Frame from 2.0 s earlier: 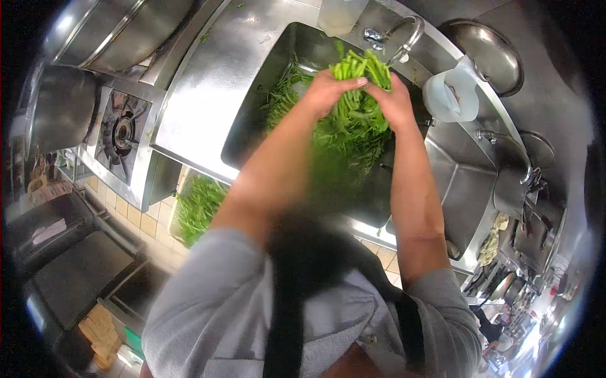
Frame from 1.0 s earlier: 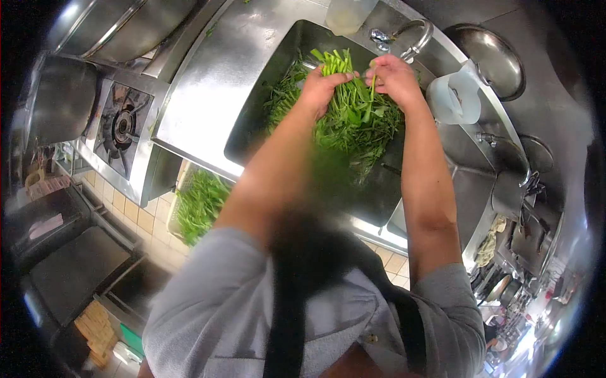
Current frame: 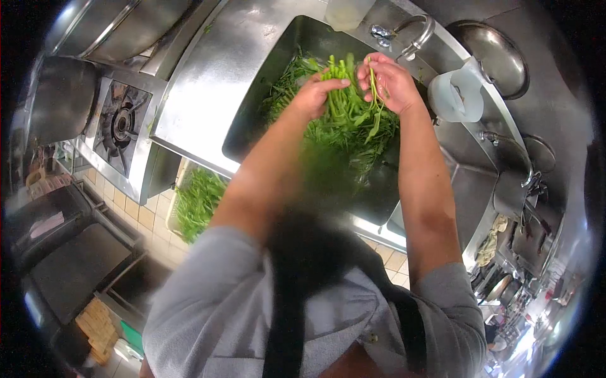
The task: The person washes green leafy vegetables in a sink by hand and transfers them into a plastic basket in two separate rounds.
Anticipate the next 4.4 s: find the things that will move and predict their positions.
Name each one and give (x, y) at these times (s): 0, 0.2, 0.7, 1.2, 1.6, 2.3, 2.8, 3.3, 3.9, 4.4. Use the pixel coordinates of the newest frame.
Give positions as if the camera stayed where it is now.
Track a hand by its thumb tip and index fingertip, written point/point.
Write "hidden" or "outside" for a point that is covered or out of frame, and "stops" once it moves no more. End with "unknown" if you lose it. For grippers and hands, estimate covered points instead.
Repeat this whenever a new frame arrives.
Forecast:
bunch of leafy green stalks: (345, 98) (346, 97) (351, 99) (320, 96) (335, 79) (340, 73) (331, 78) (346, 93) (344, 94) (341, 92)
small bunch of leafy green stalks: (375, 106) (380, 100) (375, 112) (398, 92) (392, 98) (395, 112) (397, 106) (388, 113) stops
left hand: (348, 80)/(348, 70) (354, 77)/(350, 69) (356, 79)/(353, 73) (311, 67)/(310, 66) (350, 62)/(345, 54) (356, 51)/(352, 47) (340, 61)/(337, 57) (353, 66)/(347, 64) (354, 74)/(350, 65) (361, 72)/(357, 63)
right hand: (368, 63)/(362, 63) (378, 56)/(373, 54) (363, 72)/(363, 65) (415, 51)/(417, 47) (391, 51)/(391, 49) (385, 81)/(379, 81) (414, 71)/(409, 72) (387, 75)/(392, 80) (374, 79)/(372, 78) (375, 81)/(374, 79)

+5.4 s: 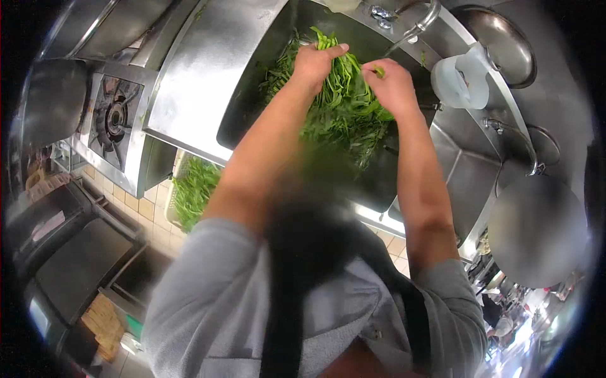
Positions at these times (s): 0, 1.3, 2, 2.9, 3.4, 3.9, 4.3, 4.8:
bunch of leafy green stalks: (341, 77) (241, 90) (240, 87) (359, 74) (356, 82) (364, 90) (359, 89) (357, 86)
small bunch of leafy green stalks: (381, 102) (360, 97) (348, 107) (400, 121) (405, 107) (399, 109) (406, 104) (389, 104)
left hand: (348, 46)/(335, 46) (233, 55)/(230, 58) (234, 58)/(231, 59) (376, 57)/(373, 51) (378, 58)/(373, 54) (380, 59)/(375, 57) (376, 59)/(374, 53) (373, 63)/(372, 54)
right hand: (368, 67)/(369, 62) (347, 91)/(355, 95) (339, 104)/(345, 102) (392, 86)/(391, 76) (424, 69)/(419, 69) (391, 71)/(394, 67) (412, 64)/(415, 63) (391, 64)/(393, 66)

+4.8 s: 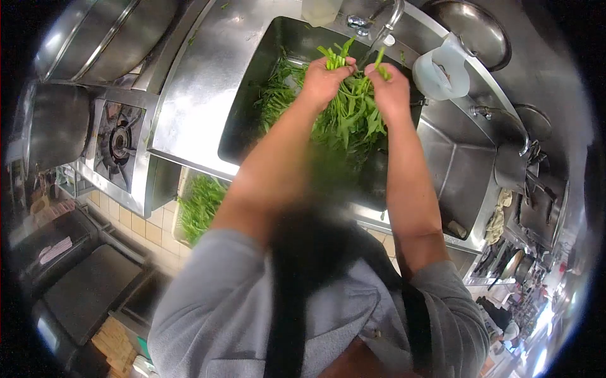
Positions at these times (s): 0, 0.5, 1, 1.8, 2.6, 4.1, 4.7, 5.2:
bunch of leafy green stalks: (341, 91) (340, 71) (342, 73) (330, 89) (323, 90) (321, 90) (332, 95) (331, 95)
small bunch of leafy green stalks: (373, 104) (385, 99) (377, 99) (376, 98) (379, 98) (386, 100) (361, 108) (372, 108)
left hand: (352, 67)/(351, 60) (357, 50)/(356, 43) (359, 48)/(353, 43) (338, 58)/(337, 48) (333, 63)/(331, 59) (326, 58)/(327, 55) (340, 60)/(341, 62) (330, 55)/(333, 58)
right hand: (369, 66)/(372, 68) (367, 61)/(361, 56) (366, 61)/(368, 57) (357, 57)/(361, 53) (359, 66)/(357, 67) (368, 62)/(371, 58) (348, 72)/(349, 65) (355, 66)/(359, 67)

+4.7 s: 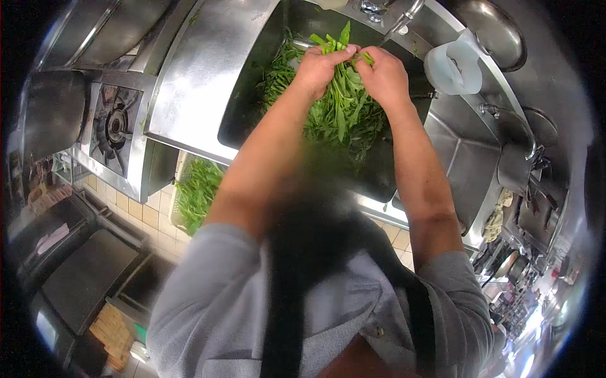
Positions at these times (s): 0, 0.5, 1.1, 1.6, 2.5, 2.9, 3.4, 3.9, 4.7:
bunch of leafy green stalks: (343, 81) (341, 81) (313, 85) (340, 54) (326, 68) (333, 75) (339, 75) (337, 77) (331, 76)
small bunch of leafy green stalks: (371, 96) (383, 98) (395, 79) (388, 78) (380, 87) (376, 103) (387, 93) (369, 103) (356, 104)
left hand: (353, 46)/(353, 47) (343, 39)/(345, 42) (316, 47)/(315, 47) (359, 31)/(356, 31) (336, 32)/(330, 32) (333, 29)/(329, 31) (344, 43)/(337, 36) (343, 42)/(334, 37) (333, 34)/(328, 35)
right hand: (361, 59)/(361, 51) (369, 53)/(372, 54) (398, 32)/(395, 29) (374, 35)/(375, 37) (390, 43)/(386, 45) (353, 63)/(357, 58) (377, 53)/(379, 47) (360, 65)/(361, 57) (342, 71)/(344, 61)

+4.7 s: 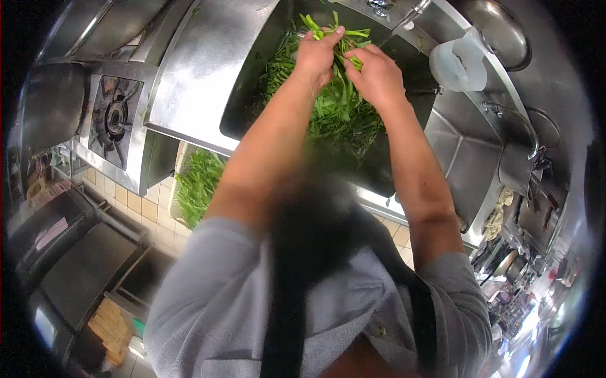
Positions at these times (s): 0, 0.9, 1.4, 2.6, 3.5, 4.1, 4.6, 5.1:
bunch of leafy green stalks: (337, 68) (339, 79) (347, 74) (337, 72) (341, 51) (337, 58) (342, 61) (384, 66)
small bunch of leafy green stalks: (362, 96) (386, 84) (383, 83) (375, 84) (395, 91) (378, 87) (377, 101) (407, 111)
left hand: (340, 26)/(335, 27) (351, 54)/(352, 45) (363, 63)/(361, 49) (346, 41)/(350, 38) (354, 17)/(346, 23) (344, 22)/(333, 23) (336, 15)/(343, 20) (393, 38)/(390, 36)
right hand: (349, 63)/(351, 54) (378, 47)/(385, 45) (376, 41)/(373, 40) (364, 47)/(366, 50) (383, 56)/(380, 55) (379, 47)/(377, 47) (358, 63)/(361, 57) (397, 76)/(398, 75)

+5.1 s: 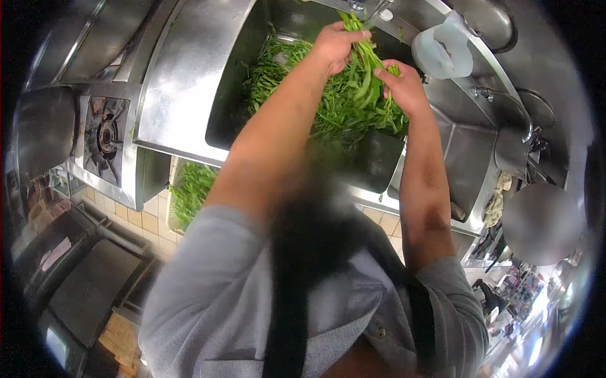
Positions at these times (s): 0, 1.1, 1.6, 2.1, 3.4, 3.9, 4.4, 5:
bunch of leafy green stalks: (362, 60) (360, 65) (352, 65) (324, 59) (337, 67) (348, 65) (346, 70) (354, 68)
small bunch of leafy green stalks: (390, 104) (400, 106) (388, 86) (394, 78) (368, 83) (365, 87) (367, 95) (369, 86)
left hand: (368, 31)/(365, 29) (369, 38)/(369, 32) (370, 38)/(368, 40) (332, 24)/(333, 28) (345, 31)/(354, 35) (349, 29)/(362, 34) (353, 28)/(346, 33) (363, 27)/(365, 31)
right hand: (376, 69)/(378, 68) (392, 77)/(395, 74) (381, 55)/(381, 48) (417, 45)/(410, 42) (371, 46)/(366, 47) (356, 50)/(357, 47) (360, 60)/(364, 56) (360, 45)/(360, 44)

